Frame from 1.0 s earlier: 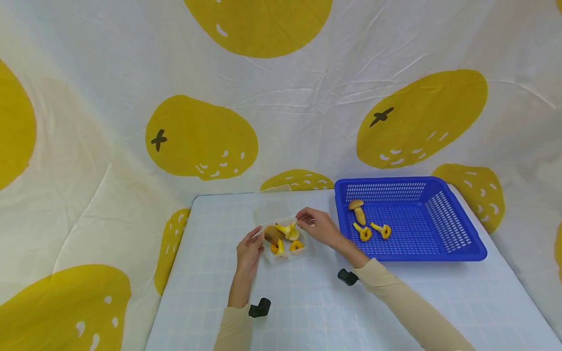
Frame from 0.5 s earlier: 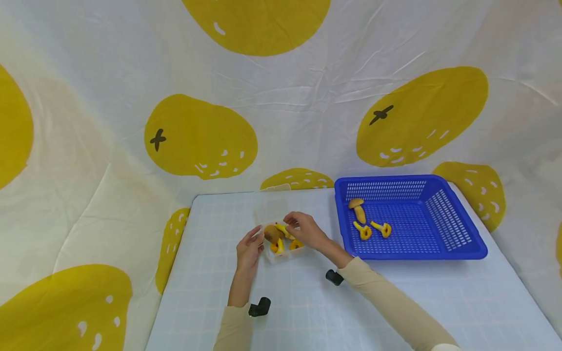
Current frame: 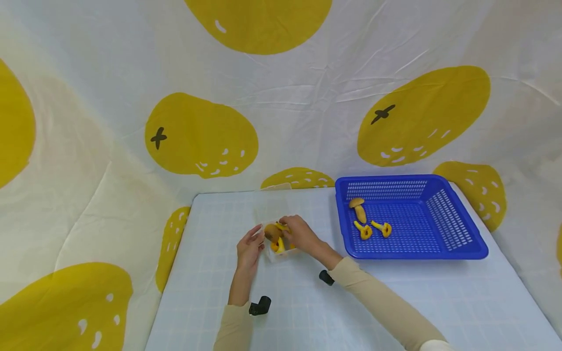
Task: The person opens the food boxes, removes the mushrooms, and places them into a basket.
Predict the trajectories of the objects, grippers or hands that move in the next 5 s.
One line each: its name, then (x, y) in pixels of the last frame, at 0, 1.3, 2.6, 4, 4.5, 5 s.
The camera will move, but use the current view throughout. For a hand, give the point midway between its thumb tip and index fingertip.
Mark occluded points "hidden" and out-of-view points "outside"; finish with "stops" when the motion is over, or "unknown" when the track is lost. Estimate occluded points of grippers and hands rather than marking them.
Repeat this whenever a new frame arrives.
yellow chanterelle mushroom: (282, 227) (289, 228) (340, 215) (374, 240) stops
right hand: (279, 229) (285, 222) (342, 208) (378, 237) (377, 231) (360, 216)

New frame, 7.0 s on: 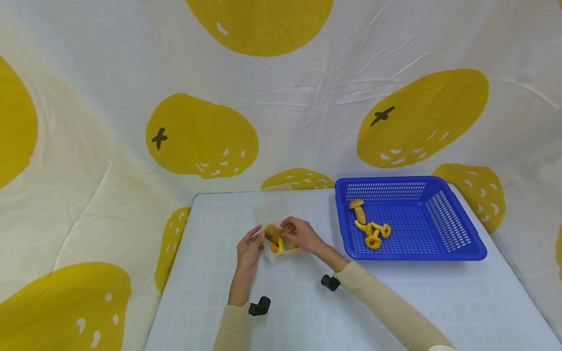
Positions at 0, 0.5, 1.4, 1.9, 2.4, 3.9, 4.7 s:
yellow chanterelle mushroom: (281, 247) (281, 246) (285, 237) (286, 236) (292, 234) (353, 217) (385, 230)
right hand: (281, 233) (278, 242) (281, 238) (282, 238) (287, 229) (357, 207) (388, 220)

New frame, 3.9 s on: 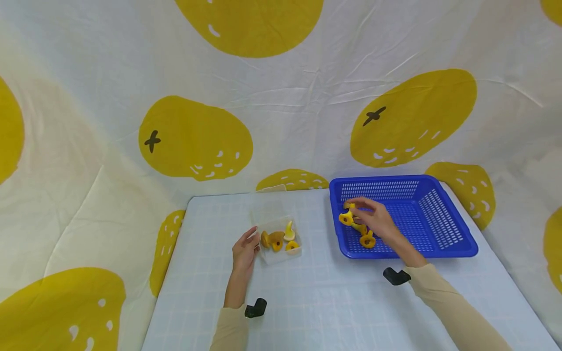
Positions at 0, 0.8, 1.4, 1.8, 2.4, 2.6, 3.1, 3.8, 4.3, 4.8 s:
yellow chanterelle mushroom: (347, 216) (379, 229) (385, 240) (388, 240) (392, 240) stops
right hand: (351, 206) (382, 219) (391, 233) (387, 227) (346, 211) (330, 209) (296, 217) (271, 235) (271, 243) (281, 234)

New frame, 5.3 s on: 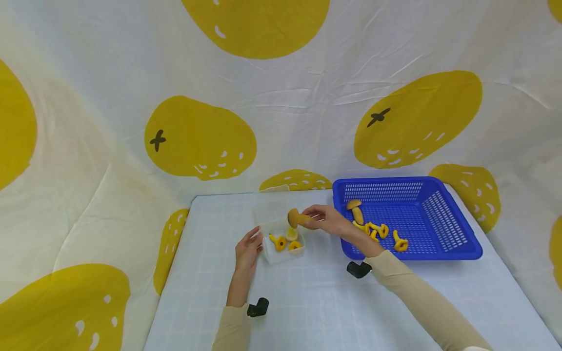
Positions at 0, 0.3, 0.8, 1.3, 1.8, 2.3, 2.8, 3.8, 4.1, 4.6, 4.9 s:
brown thick-stemmed mushroom: (299, 219) (313, 213) (338, 205) (358, 200) (369, 201) (376, 209) stops
right hand: (303, 220) (317, 215) (343, 207) (363, 201) (374, 202) (382, 213) (386, 211) (349, 204) (331, 208) (303, 218) (291, 224)

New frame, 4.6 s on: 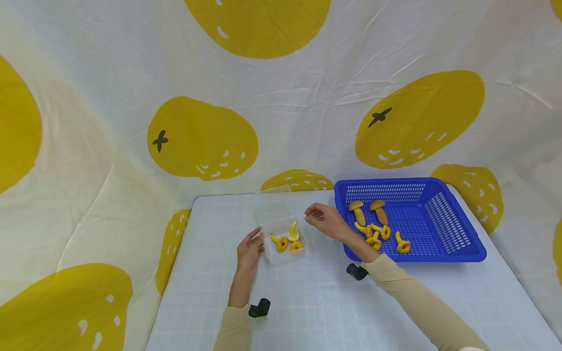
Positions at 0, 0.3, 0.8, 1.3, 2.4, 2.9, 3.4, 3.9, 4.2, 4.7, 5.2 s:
yellow chanterelle mushroom: (280, 243) (280, 243) (280, 243) (278, 242) (282, 234) (298, 222) (324, 213) (351, 213) (361, 220) (360, 234) (357, 243)
right hand: (305, 218) (293, 224) (280, 234) (277, 242) (282, 234) (300, 221) (327, 213) (356, 213) (364, 220) (363, 233) (358, 241)

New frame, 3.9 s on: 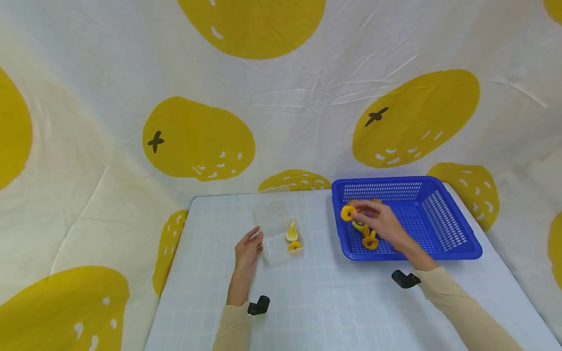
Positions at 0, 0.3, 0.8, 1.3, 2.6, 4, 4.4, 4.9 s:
yellow chanterelle mushroom: (349, 213) (358, 220) (357, 233) (354, 242) stops
right hand: (353, 212) (362, 219) (360, 233) (355, 241) (316, 219) (280, 239) (286, 238) (286, 234)

